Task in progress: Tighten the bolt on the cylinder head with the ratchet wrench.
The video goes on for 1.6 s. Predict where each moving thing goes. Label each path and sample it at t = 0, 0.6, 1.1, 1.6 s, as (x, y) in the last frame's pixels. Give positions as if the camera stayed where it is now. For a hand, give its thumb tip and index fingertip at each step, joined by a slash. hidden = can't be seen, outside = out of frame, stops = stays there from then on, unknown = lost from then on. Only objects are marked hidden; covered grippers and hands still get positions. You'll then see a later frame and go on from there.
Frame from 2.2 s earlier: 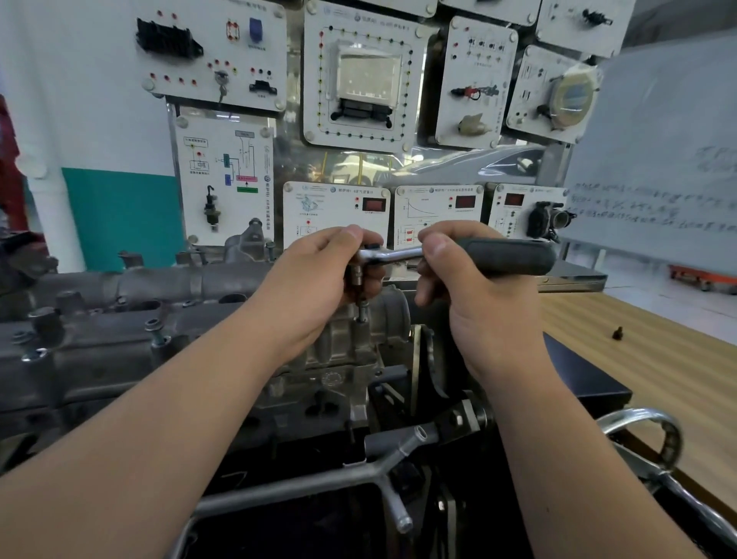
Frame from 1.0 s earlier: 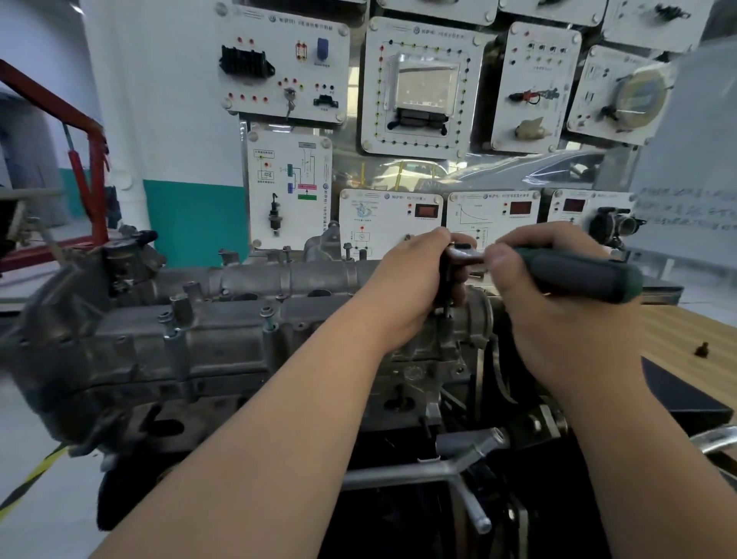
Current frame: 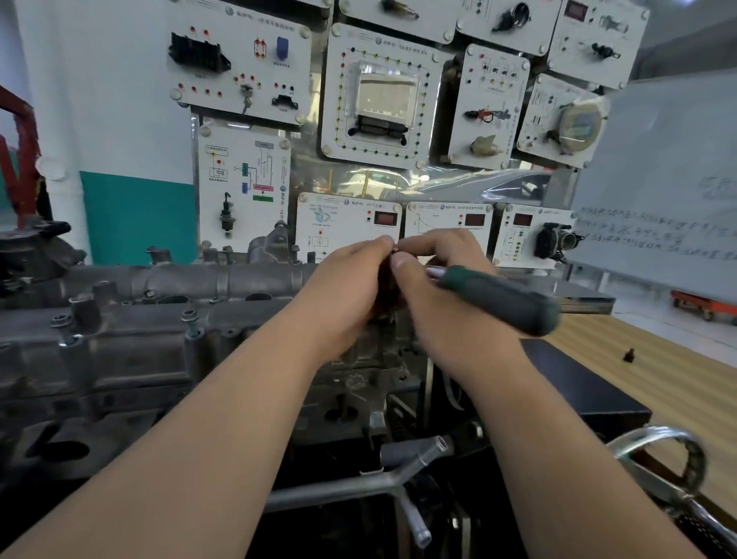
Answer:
ratchet wrench with green and black handle: (463, 284) (476, 256) (444, 292) (445, 276)
left hand: (392, 240)/(413, 249) (396, 237)/(416, 258) (379, 244)/(379, 278) (386, 275)/(383, 302)
right hand: (394, 251)/(392, 253) (432, 215)/(393, 244) (389, 241)/(373, 252) (392, 225)/(364, 255)

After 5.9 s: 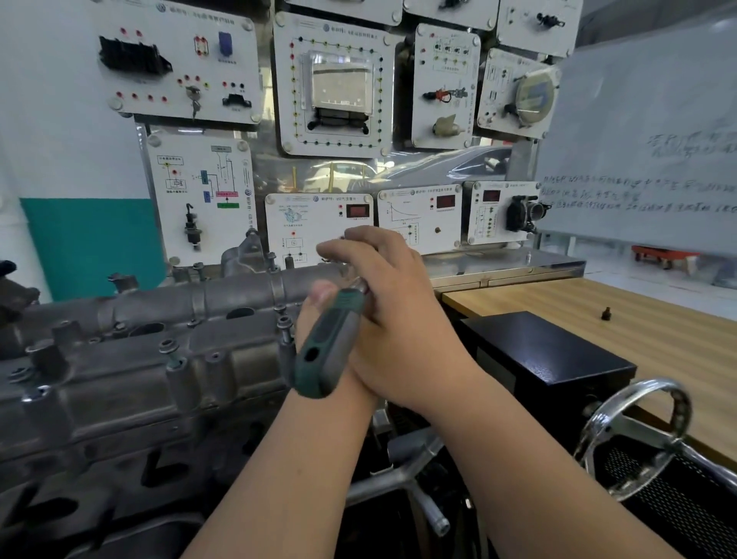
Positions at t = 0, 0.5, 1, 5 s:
ratchet wrench with green and black handle: (343, 313) (428, 235) (396, 291) (442, 296)
right hand: (323, 293)/(316, 243) (404, 225)/(376, 242) (345, 266)/(330, 243) (374, 257)/(354, 246)

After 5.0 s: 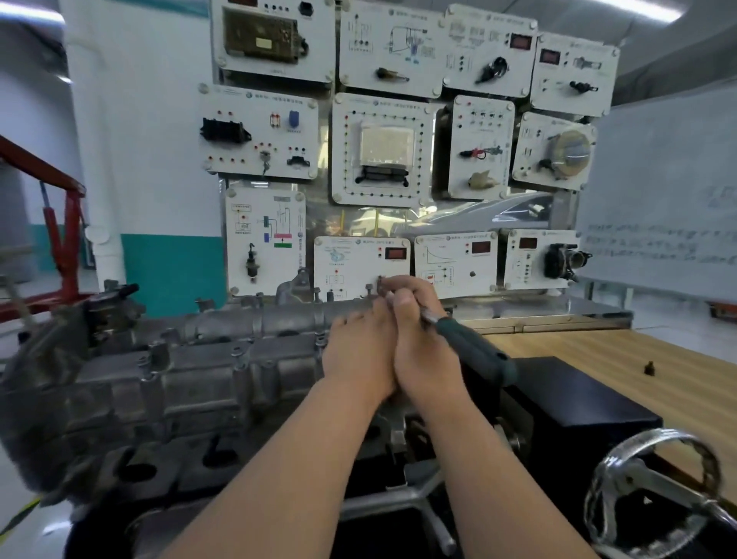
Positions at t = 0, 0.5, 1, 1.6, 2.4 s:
ratchet wrench with green and black handle: (444, 328) (461, 283) (344, 335) (458, 289) (360, 331)
right hand: (392, 295)/(377, 286) (424, 280)/(412, 264) (352, 333)/(352, 290) (431, 288)/(407, 286) (361, 317)/(360, 286)

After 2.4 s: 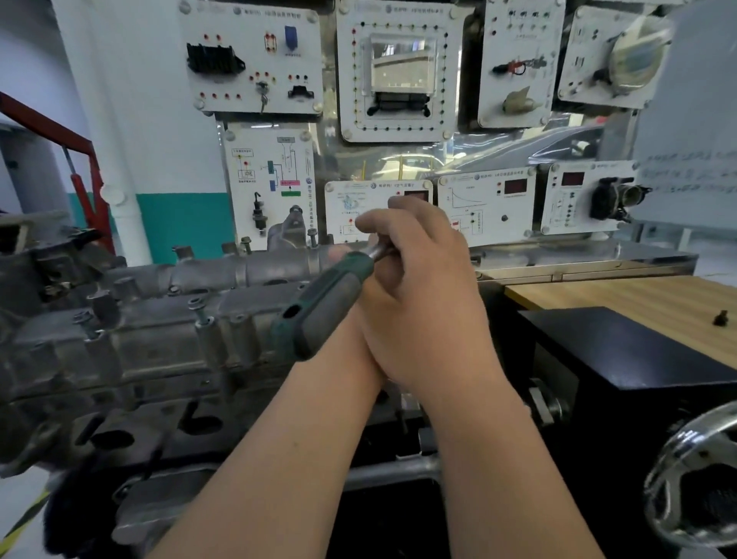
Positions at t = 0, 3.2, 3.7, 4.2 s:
ratchet wrench with green and black handle: (351, 273) (464, 244) (438, 275) (478, 250)
right hand: (349, 252)/(351, 213) (395, 233)/(399, 197) (384, 261)/(385, 218) (408, 240)/(402, 215)

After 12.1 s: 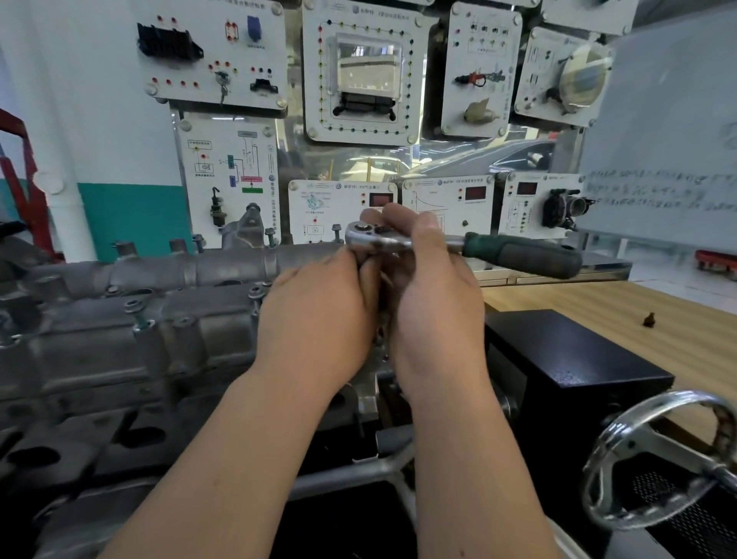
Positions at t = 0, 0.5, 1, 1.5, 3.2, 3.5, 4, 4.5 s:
ratchet wrench with green and black handle: (463, 246) (313, 287) (459, 236) (462, 228) (324, 285) (454, 234) (347, 288) (440, 260)
right hand: (412, 217)/(369, 213) (301, 275)/(293, 216) (401, 216)/(356, 209) (389, 216)/(363, 211) (295, 284)/(302, 255) (412, 188)/(359, 210) (312, 245)/(323, 256) (351, 207)/(338, 265)

